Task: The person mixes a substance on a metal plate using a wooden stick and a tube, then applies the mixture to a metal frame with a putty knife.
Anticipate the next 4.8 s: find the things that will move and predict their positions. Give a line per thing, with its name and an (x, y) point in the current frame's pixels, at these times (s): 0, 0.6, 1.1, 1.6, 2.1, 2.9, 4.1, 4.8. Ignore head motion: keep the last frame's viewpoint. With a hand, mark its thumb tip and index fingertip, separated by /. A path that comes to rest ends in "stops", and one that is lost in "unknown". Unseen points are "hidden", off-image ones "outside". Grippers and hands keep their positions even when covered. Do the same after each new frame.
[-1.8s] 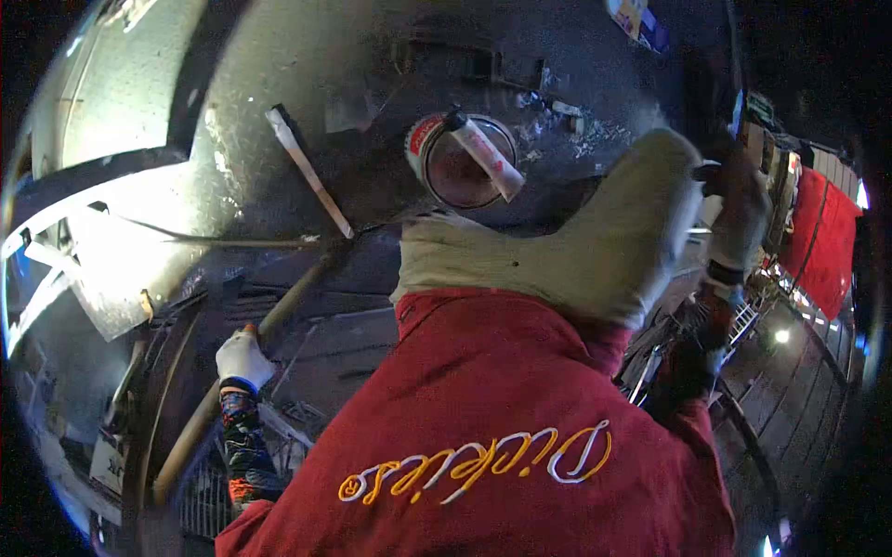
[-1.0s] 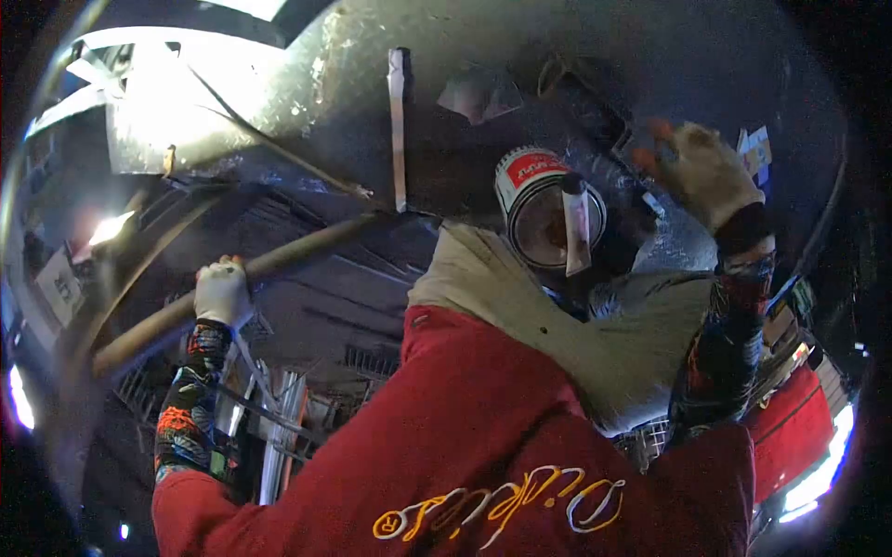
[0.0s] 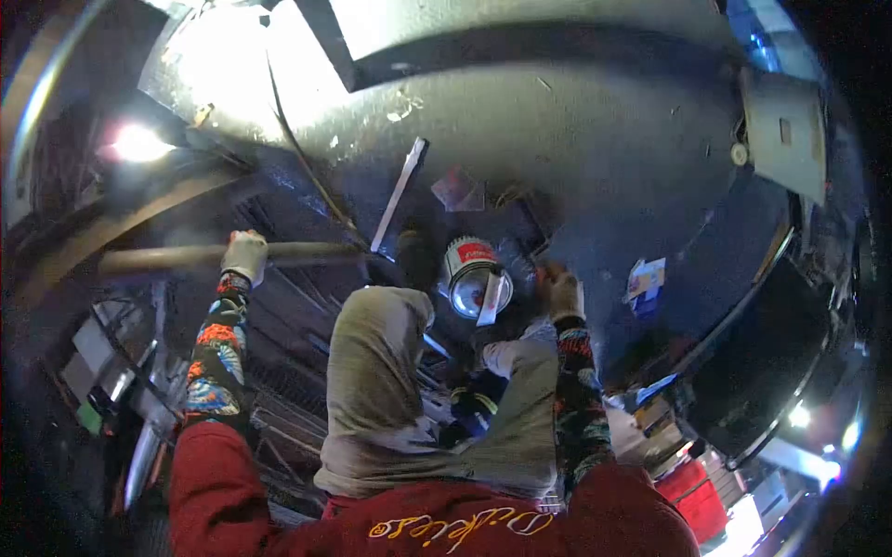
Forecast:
white tube with red label: (491, 298) (491, 298) (491, 298) (491, 298) (491, 298) (491, 298) (513, 212) (515, 202)
round metal can lid: (479, 291) (479, 291) (479, 291) (479, 291) (479, 291) (479, 291) (449, 291) (454, 298)
left hand: (257, 256)/(256, 247) (264, 250)/(262, 246) (210, 254)/(210, 250) (202, 254)/(204, 251) (245, 208)/(240, 206) (538, 307)/(535, 302) (449, 267)/(432, 317) (462, 282)/(454, 292)
right hand: (540, 270)/(545, 264) (455, 304)/(455, 274) (497, 198)/(521, 142) (517, 107)/(517, 87) (553, 122)/(537, 103) (504, 234)/(460, 231) (533, 210)/(522, 196) (530, 201)/(522, 191)

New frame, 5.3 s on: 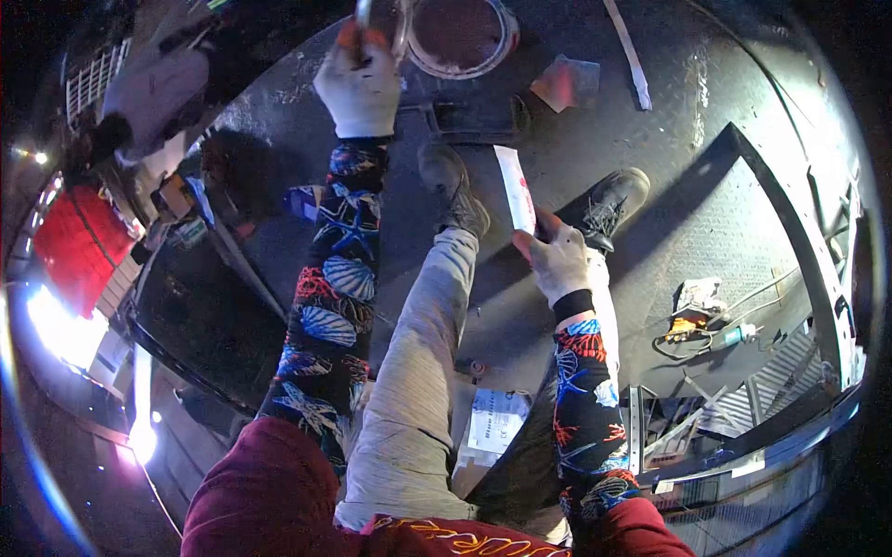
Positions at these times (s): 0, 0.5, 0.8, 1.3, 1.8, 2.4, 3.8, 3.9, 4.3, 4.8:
white tube with red label: (517, 192) (508, 202) (520, 154) (506, 127) (548, 122) stops
round metal can lid: (379, 21) (404, 131) (459, 115) (467, 114) stops
square metal spreader plate: (574, 84) (574, 84) (574, 84) (574, 84) (570, 82) (579, 95) (596, 195) (586, 187) (590, 200) (536, 217)
left hand: (379, 36)/(368, 21) (375, 147)/(381, 143) (441, 142)/(445, 140) (424, 163)/(434, 157) (509, 228)/(510, 202) (512, 165)/(522, 149) (569, 209)/(603, 174) (559, 202)/(576, 169) (552, 223)/(572, 211) (516, 232)/(516, 235)
right hand: (520, 234)/(534, 219) (512, 236)/(526, 224) (518, 184)/(534, 181) (533, 157)/(540, 152) (575, 90)/(565, 56) (594, 125)/(601, 131) (609, 188)/(604, 180) (609, 189)/(616, 172) (615, 189)/(616, 176) (670, 276)/(670, 255)

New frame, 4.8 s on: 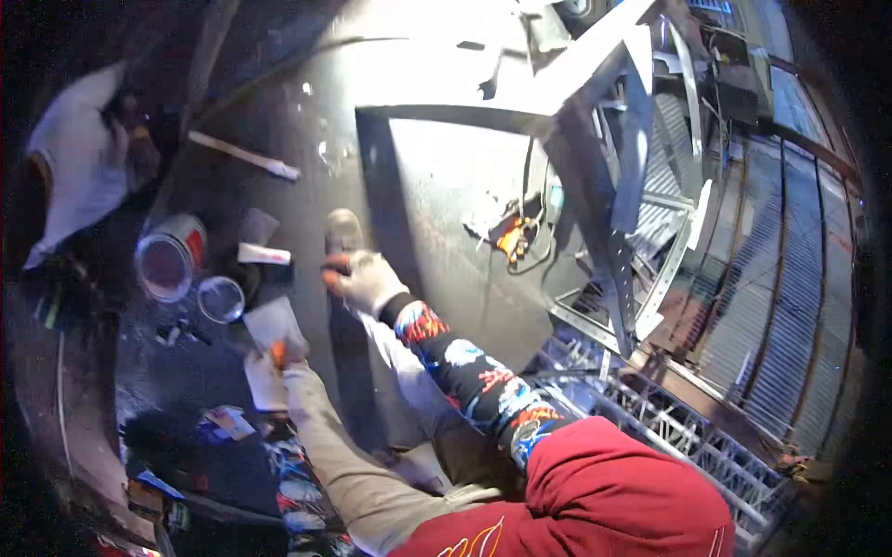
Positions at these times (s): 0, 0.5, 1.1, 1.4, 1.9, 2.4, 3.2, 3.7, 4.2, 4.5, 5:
square metal spreader plate: (275, 326) (412, 385) (602, 346) (672, 290) (630, 234) hidden hidden (645, 270) (508, 399) (410, 463) (305, 487)
small metal try square: hidden hidden hidden (572, 252) (572, 252) (572, 252) (587, 247) (630, 218) (592, 310) (519, 428) (342, 383)
left hand: (270, 345)/(276, 345) (414, 412)/(413, 405) (600, 366)/(590, 362) (667, 307)/(664, 296) (626, 253)/(627, 240) (640, 268)/(629, 257) (644, 303)/(637, 292) (641, 285)/(645, 275) (630, 354)/(632, 346) (422, 472)/(414, 466) (318, 504)/(309, 495)
right hand: (330, 278)/(331, 264) (510, 338)/(504, 326) (535, 429)/(529, 424) (589, 417)/(584, 413) (637, 249)/(632, 250) (579, 260)/(573, 267) (582, 254)/(581, 253) (634, 236)/(629, 232) (671, 369)/(664, 349) (553, 452)/(535, 435) (362, 419)/(336, 392)

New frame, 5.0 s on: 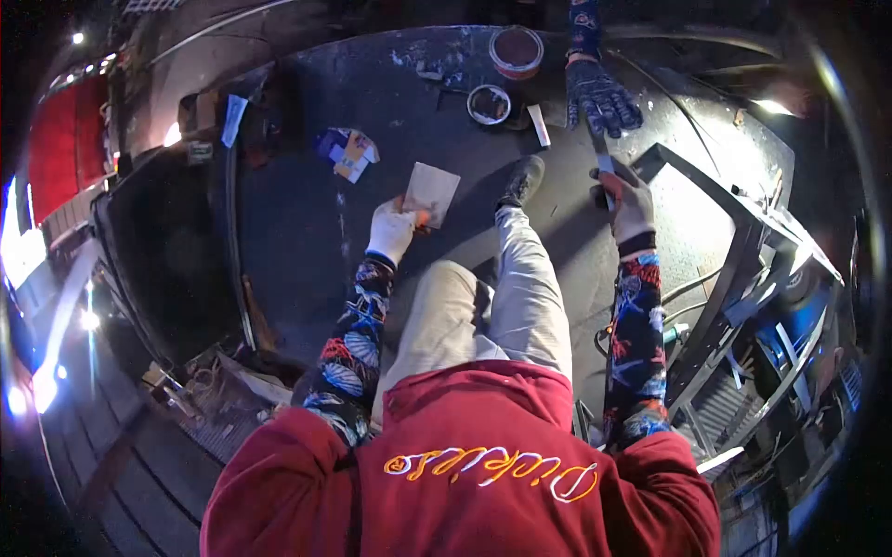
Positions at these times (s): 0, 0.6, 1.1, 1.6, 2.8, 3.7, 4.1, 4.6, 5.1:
square metal spreader plate: (431, 195) (467, 130) (468, 141) (479, 138) (526, 153) (532, 151) (527, 163) (525, 153) (523, 153)
long wooden mixing stick: (599, 91) (599, 91) (599, 91) (582, 81) (543, 188) (498, 189) (502, 206) (499, 227) (499, 226)
small metal try square: (604, 162) (593, 88) (531, 40) hidden hidden hidden hidden hidden hidden
left hand: (420, 211)/(421, 202) (447, 141)/(457, 133) (452, 139)/(454, 135) (456, 144)/(461, 142) (516, 143)/(506, 138) (505, 141)/(507, 138) (514, 152)/(514, 153) (519, 167)/(518, 162) (521, 170)/(519, 167)
right hand: (606, 174)/(602, 157) (588, 89)/(591, 86) (539, 54)/(542, 57) (575, 99)/(594, 104) (534, 157)/(533, 171) (532, 161)/(550, 141) (542, 176)/(536, 151) (535, 169)/(530, 143) (530, 166)/(530, 143)

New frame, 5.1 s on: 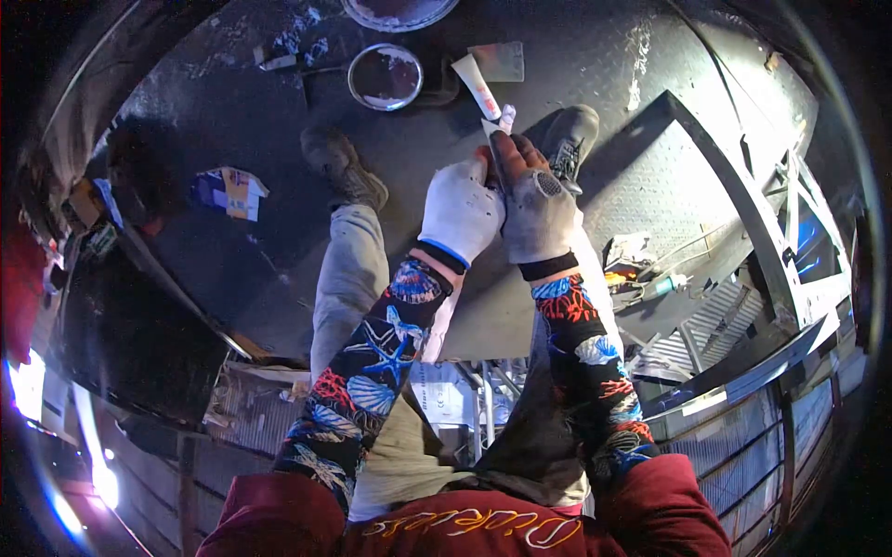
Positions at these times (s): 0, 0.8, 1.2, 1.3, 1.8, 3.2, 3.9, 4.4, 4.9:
square metal spreader plate: (495, 150) (523, 148) (513, 145) (511, 146) (598, 146) (489, 155) (438, 152) (430, 151) (443, 157)
long wooden mixing stick: (467, 234) (482, 238) (478, 250) (476, 249) (479, 235) (464, 224) (422, 201) (418, 204) (414, 204)
left hand: (493, 181)/(489, 173) (509, 184)/(498, 185) (502, 186)/(496, 172) (501, 186)/(495, 177) (511, 182)/(527, 199) (475, 196)/(479, 194) (427, 178)/(434, 186) (423, 177)/(424, 182) (421, 182)/(425, 186)
right hand: (509, 172)/(506, 131) (534, 161)/(541, 117) (508, 169)/(524, 123) (512, 169)/(523, 123) (595, 153)/(601, 136) (502, 155)/(500, 146) (436, 156)/(441, 151) (428, 144)/(439, 152) (440, 147)/(446, 152)

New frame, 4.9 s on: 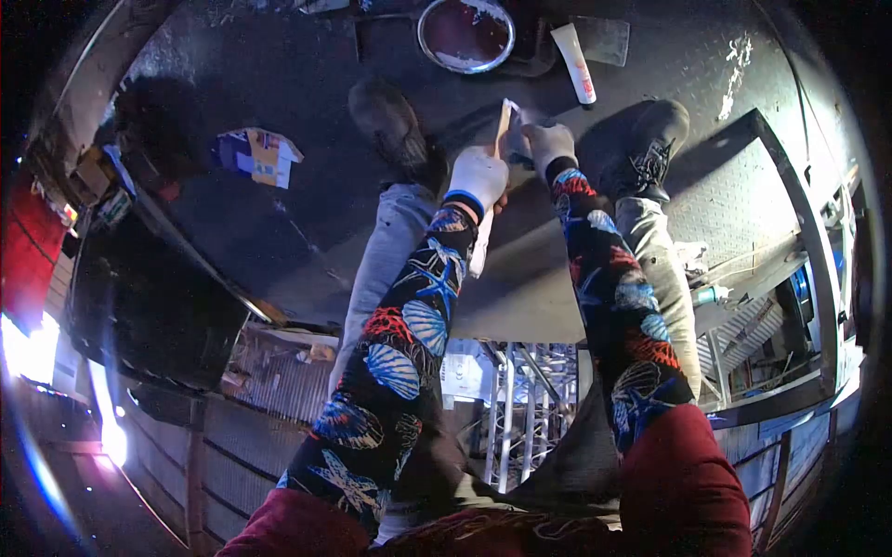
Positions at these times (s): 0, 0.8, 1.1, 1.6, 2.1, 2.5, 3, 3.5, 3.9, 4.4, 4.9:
square metal spreader plate: (521, 135) (513, 130) (515, 134) (517, 125) (531, 126) (497, 149) (498, 134) (503, 134) (535, 119) (580, 178) (584, 155)
long wooden mixing stick: (492, 191) (491, 190) (489, 189) (486, 187) (485, 183) (474, 191) (480, 194) (487, 191) (486, 189) (500, 254) (538, 249)
left hand: (501, 165)/(506, 171) (502, 163)/(506, 170) (501, 164)/(505, 168) (500, 162)/(504, 161) (493, 166)/(492, 172) (483, 171)/(480, 173) (485, 164)/(484, 165) (492, 174)/(486, 173) (492, 179)/(486, 173) (525, 226)/(527, 221) (556, 217)/(541, 219)
right hand: (520, 123)/(524, 130) (518, 129)/(522, 130) (511, 126)/(521, 122) (524, 137)/(526, 127) (531, 138)/(534, 137) (510, 152)/(509, 141) (505, 134)/(509, 133) (508, 146)/(518, 138) (535, 126)/(539, 130) (590, 185)/(595, 160) (596, 176)/(593, 129)

